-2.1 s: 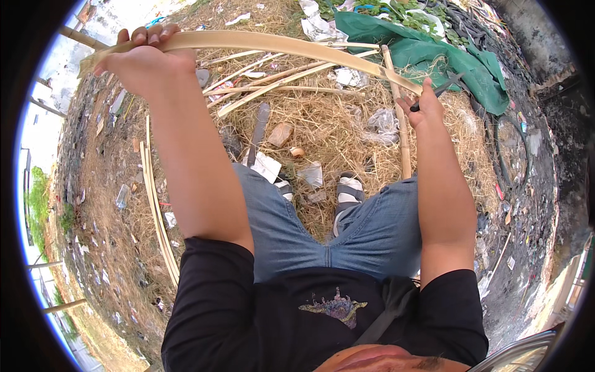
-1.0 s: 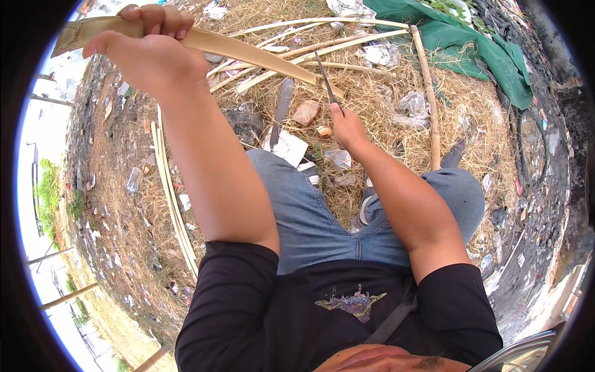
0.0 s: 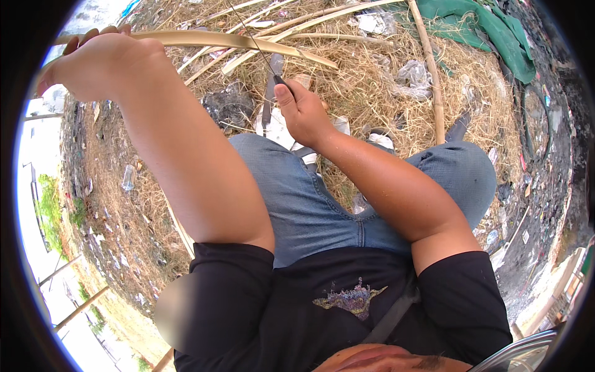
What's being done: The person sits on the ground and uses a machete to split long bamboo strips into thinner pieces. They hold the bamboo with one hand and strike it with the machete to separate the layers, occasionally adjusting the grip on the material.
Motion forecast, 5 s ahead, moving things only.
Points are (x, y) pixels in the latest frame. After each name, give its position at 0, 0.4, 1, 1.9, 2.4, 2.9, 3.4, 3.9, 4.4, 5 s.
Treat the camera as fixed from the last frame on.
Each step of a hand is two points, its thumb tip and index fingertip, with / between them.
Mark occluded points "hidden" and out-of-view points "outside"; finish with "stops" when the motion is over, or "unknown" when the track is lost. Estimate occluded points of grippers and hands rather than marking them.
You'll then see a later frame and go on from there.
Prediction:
long flat bamboo strip: (212, 38) (212, 37) (204, 46) (203, 38) (208, 36) (200, 47) (193, 51) (198, 45) (206, 36) (194, 27)
black-handled machete: (262, 52) (266, 50) (263, 50) (309, 63) (308, 58) (280, 57) (233, 61) (239, 52) (287, 52) (291, 32)
left hand: (47, 101)/(85, 45) (44, 99)/(84, 41) (53, 105)/(83, 62) (46, 102)/(85, 44) (47, 92)/(85, 40) (50, 110)/(83, 63) (57, 108)/(83, 67) (54, 102)/(87, 56) (47, 98)/(83, 45) unknown
right hand: (279, 87)/(278, 101) (280, 85)/(282, 98) (282, 84)/(281, 104) (308, 85)/(311, 99) (305, 82)/(300, 96) (282, 82)/(279, 101) (253, 96)/(260, 109) (259, 90)/(266, 106) (301, 77)/(300, 94) (314, 60)/(316, 87)

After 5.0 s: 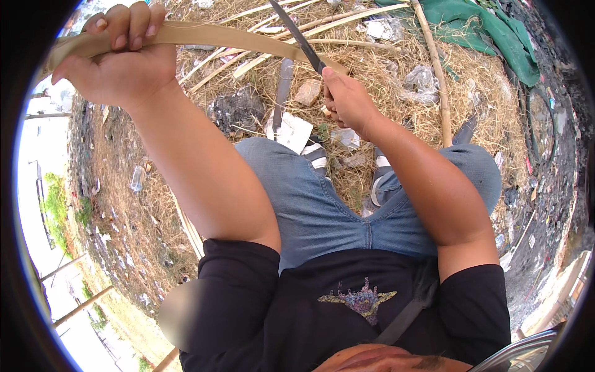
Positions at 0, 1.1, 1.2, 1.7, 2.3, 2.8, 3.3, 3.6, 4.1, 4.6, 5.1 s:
long flat bamboo strip: (209, 33) (215, 39) (213, 44) (222, 40) (220, 45) (222, 40) (225, 35) (218, 49) (225, 41) (219, 50) (201, 47)
black-handled machete: (301, 39) (319, 52) (311, 51) (299, 44) (318, 55) (325, 63) (326, 61) (288, 54) (304, 60) (302, 66) (315, 36)
left hand: (64, 60)/(95, 45) (48, 93)/(94, 44) (51, 96)/(92, 56) unknown
right hand: (323, 67)/(325, 93) (334, 73)/(341, 96) (328, 68)/(338, 95) (317, 71)/(321, 96) (330, 77)/(338, 100) (330, 81)/(331, 99) (329, 85)/(330, 106) (305, 84)/(300, 100) (314, 88)/(312, 105) (310, 92)/(305, 110) (303, 69)/(312, 83)

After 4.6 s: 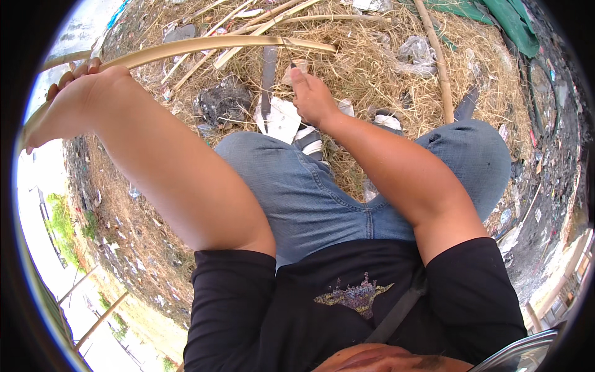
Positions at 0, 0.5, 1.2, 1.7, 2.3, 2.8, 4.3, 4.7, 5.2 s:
long flat bamboo strip: (186, 46) (163, 47) outside hidden outside outside (184, 47) (181, 48) (179, 48)
black-handled machete: (284, 46) (293, 13) outside hidden hidden hidden (253, 34) (268, 36) (223, 47)
left hand: (37, 153)/(59, 95) (39, 146)/(63, 83) unknown
right hand: (294, 74)/(292, 94) (283, 51)/(296, 64) (238, 4)/outside unknown

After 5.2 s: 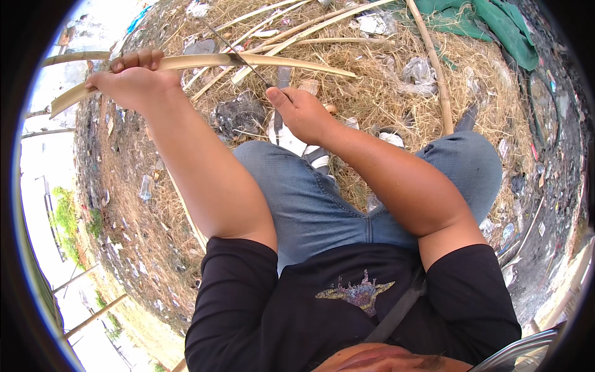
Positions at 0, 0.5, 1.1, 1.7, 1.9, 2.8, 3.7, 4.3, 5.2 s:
black-handled machete: (247, 63) (282, 59) (255, 53) (254, 65) (262, 63) (276, 63) (300, 64) (266, 58) (290, 68)
left hand: (87, 92)/(122, 73) (89, 83)/(125, 63) (88, 82)/(125, 64) (89, 86)/(125, 67) (92, 84)/(126, 65) (96, 83)/(126, 66) (101, 84)/(126, 69) (102, 79)/(122, 65) (99, 75)/(124, 57)
right hand: (271, 92)/(280, 112) (290, 88)/(295, 107) (278, 88)/(289, 112) (276, 94)/(283, 116) (284, 92)/(290, 113) (290, 94)/(300, 115) (311, 84)/(314, 97) (296, 83)/(302, 96) (303, 89)/(312, 99)

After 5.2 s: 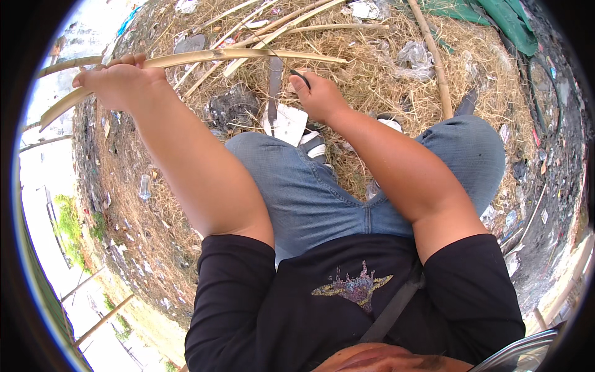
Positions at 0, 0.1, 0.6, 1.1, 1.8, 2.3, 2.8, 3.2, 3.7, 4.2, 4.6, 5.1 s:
long flat bamboo strip: (199, 57) (200, 54) (202, 48) (201, 47) (201, 48) (199, 50) (203, 47) (204, 44) (206, 45) (203, 50) (195, 43) (156, 3)
black-handled machete: (277, 58) (300, 58) (233, 28) (247, 28) (311, 52) (290, 43) (292, 41) (301, 44) (306, 44) (310, 50) (287, 20) outside
left hand: (83, 88)/(106, 66) (80, 88)/(105, 64) (68, 71)/(107, 63) (66, 69)/(106, 63) (75, 58)/(107, 60) (74, 60)/(107, 67) (78, 53)/(106, 60) (81, 48)/(109, 57) (81, 49)/(109, 55) (83, 57)/(108, 64) (58, 83)/(89, 80) (43, 236)/(44, 202)
right hand: (292, 78)/(302, 88) (305, 74)/(313, 85) (270, 45)/(286, 65) (285, 48)/(301, 72) (315, 68)/(319, 83) (303, 66)/(307, 84) (306, 62)/(311, 84) (304, 70)/(309, 84) (306, 68)/(311, 84) (315, 72)/(319, 90) (288, 64)/(294, 71) outside

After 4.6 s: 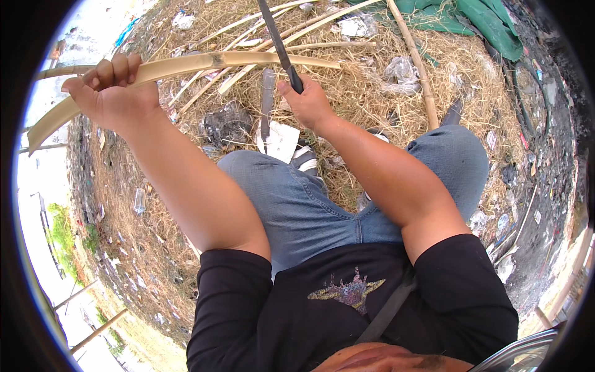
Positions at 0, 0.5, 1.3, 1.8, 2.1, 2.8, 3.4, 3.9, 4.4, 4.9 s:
long flat bamboo strip: (195, 62) (164, 23) outside (416, 5) (415, 2) (282, 6) (302, 25) (308, 11) (309, 11) (303, 5)
black-handled machete: (278, 42) outside (513, 25) (528, 33) hidden outside (331, 1) outside outside outside
left hand: (68, 87)/(98, 89) (43, 234)/(49, 199) (52, 103)/(69, 57) (153, 11)/(111, 47) (321, 46)/(289, 26) (257, 50)/(238, 53) (267, 58)/(254, 66) (270, 52)/(258, 57) (266, 50)/(250, 56) (261, 46)/(247, 57)
right hand: (279, 84)/(285, 90) outside (457, 1)/(463, 4) (479, 15)/(487, 22) outside/(475, 3) (374, 15)/(390, 16) (372, 29)/(389, 30) (391, 22)/(404, 26) (403, 15)/(415, 22) (399, 7)/(408, 17)

